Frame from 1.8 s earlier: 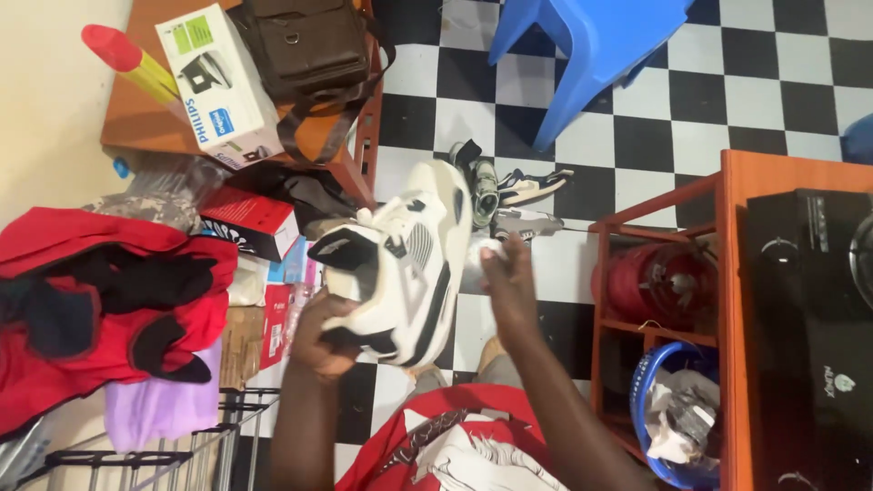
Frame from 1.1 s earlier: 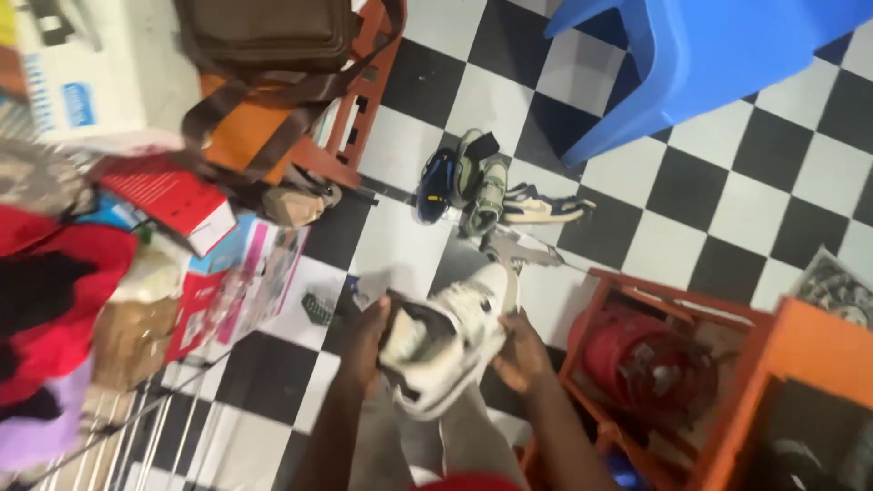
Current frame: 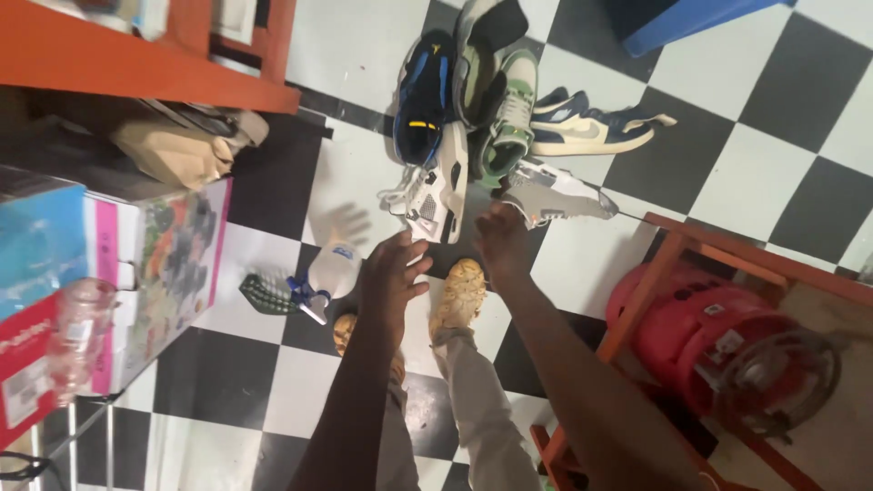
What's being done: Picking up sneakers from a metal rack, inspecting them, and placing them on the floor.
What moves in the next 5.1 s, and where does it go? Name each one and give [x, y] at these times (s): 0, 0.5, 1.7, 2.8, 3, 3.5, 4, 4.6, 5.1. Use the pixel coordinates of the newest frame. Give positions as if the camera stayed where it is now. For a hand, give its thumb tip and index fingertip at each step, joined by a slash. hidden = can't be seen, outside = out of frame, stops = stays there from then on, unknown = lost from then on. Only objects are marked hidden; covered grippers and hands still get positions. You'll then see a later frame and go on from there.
left hand: [403, 245]/[408, 237] outside unknown

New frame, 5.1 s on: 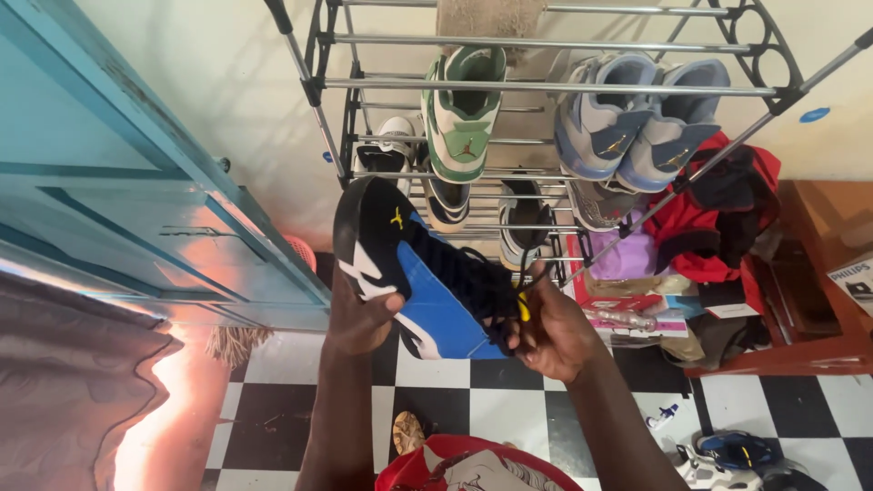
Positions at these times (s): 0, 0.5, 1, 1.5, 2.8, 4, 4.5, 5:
blue and black sneaker: [428, 277] [432, 279] [439, 279] [446, 288] [621, 342] outside outside outside
left hand: [398, 301]/[362, 211] [411, 288]/[383, 213] [417, 281]/[393, 227] [437, 292]/[398, 205] [593, 393]/[626, 358] outside outside outside
right hand: [541, 272]/[500, 312] [513, 302]/[509, 299] [522, 307]/[532, 258] [513, 336]/[521, 321] [683, 468]/[608, 411] outside outside outside

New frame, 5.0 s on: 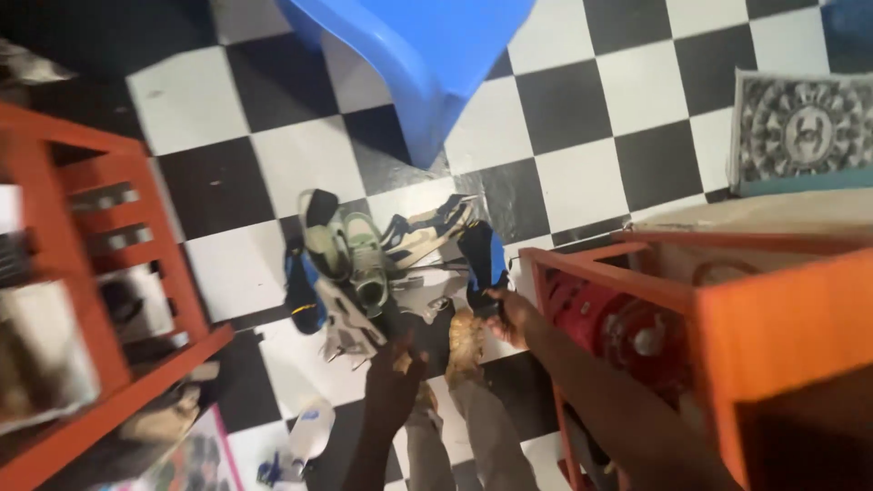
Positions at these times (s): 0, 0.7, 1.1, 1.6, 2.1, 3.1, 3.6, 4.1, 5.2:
blue and black sneaker: [483, 266] [509, 229] stops
left hand: [427, 358]/[411, 335] [407, 307]/[397, 284] outside/[175, 490] unknown
right hand: [491, 289]/[487, 309] [424, 307]/[411, 312] [396, 428]/[372, 426] unknown

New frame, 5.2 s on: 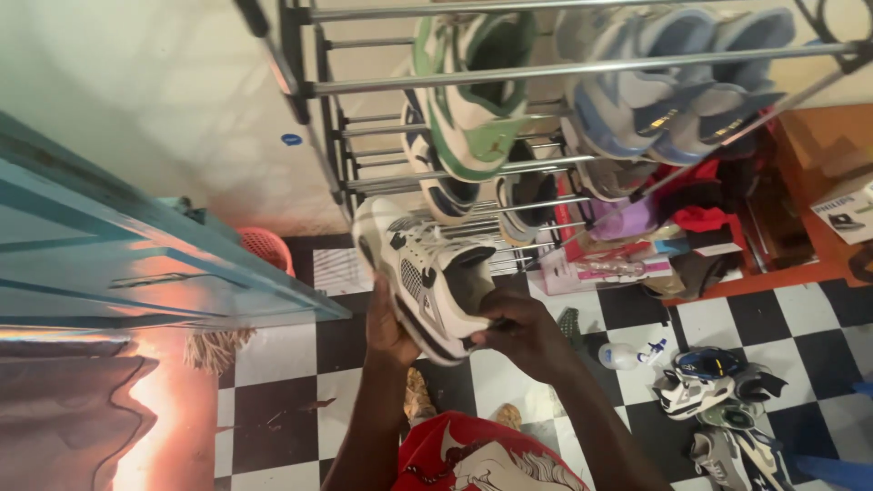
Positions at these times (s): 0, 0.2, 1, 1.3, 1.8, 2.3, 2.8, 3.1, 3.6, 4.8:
white and black sneaker: [426, 280] [427, 271] [424, 264] [428, 249] [477, 249] [493, 259] [468, 271] [465, 264] [578, 323] outside
left hand: [379, 277]/[411, 257] [391, 287]/[415, 264] [406, 317]/[398, 267] [419, 302]/[400, 240] [393, 265]/[373, 220] [345, 254]/[365, 240] [331, 240]/[348, 221] [368, 248]/[385, 242] [478, 247]/[505, 238] outside
right hand: [475, 341]/[483, 320] [530, 348]/[530, 298] [522, 303]/[533, 279] [534, 292]/[534, 278] [580, 316]/[561, 276] [583, 410]/[662, 240] [501, 340]/[568, 277] [518, 349]/[565, 302] [772, 428]/[744, 412] outside

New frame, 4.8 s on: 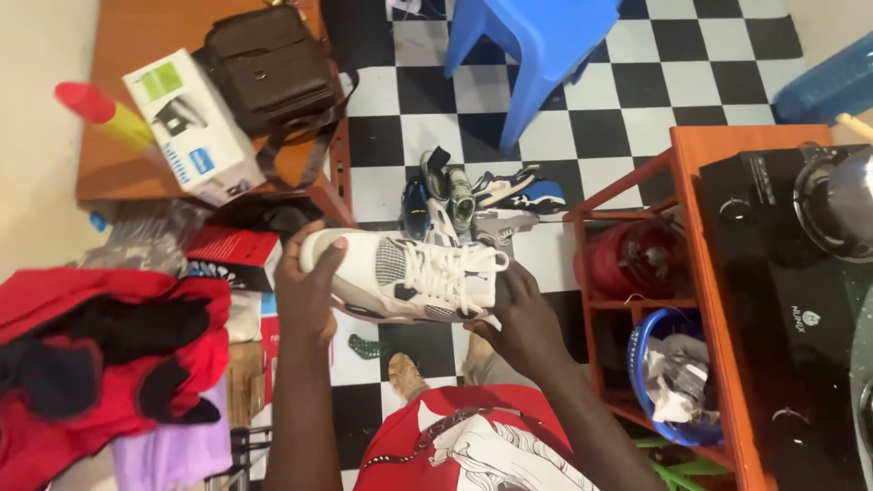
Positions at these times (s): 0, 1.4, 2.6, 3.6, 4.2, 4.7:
white and black sneaker: [402, 277] [472, 196] [385, 167] stops
left hand: [341, 244]/[323, 226] [425, 173]/[428, 182] [426, 150]/[427, 154] [336, 344]/[314, 327] outside outside
right hand: [470, 330]/[475, 293] [476, 193]/[478, 206] [464, 168]/[462, 168] [371, 122]/[364, 137] outside outside

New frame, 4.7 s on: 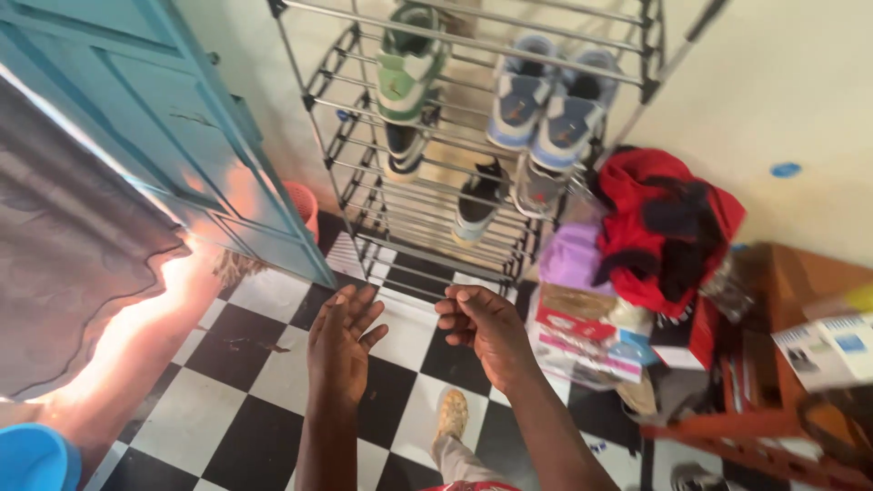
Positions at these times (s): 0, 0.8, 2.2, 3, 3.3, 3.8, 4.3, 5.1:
grey and light blue sneaker: [574, 109] [574, 109] [530, 168] [520, 224] [532, 265] [552, 268] [541, 335] outside
left hand: [340, 300]/[351, 290] [479, 180]/[485, 179] [488, 152]/[486, 133] [489, 220]/[523, 238] [501, 258]/[524, 251] [526, 270]/[540, 221] [540, 290]/[569, 258] outside
right hand: [465, 295]/[451, 295] [599, 156]/[623, 145] [498, 234]/[519, 245] [557, 303]/[563, 270] [575, 335]/[593, 323] [522, 351]/[520, 361] [538, 410]/[525, 415] outside

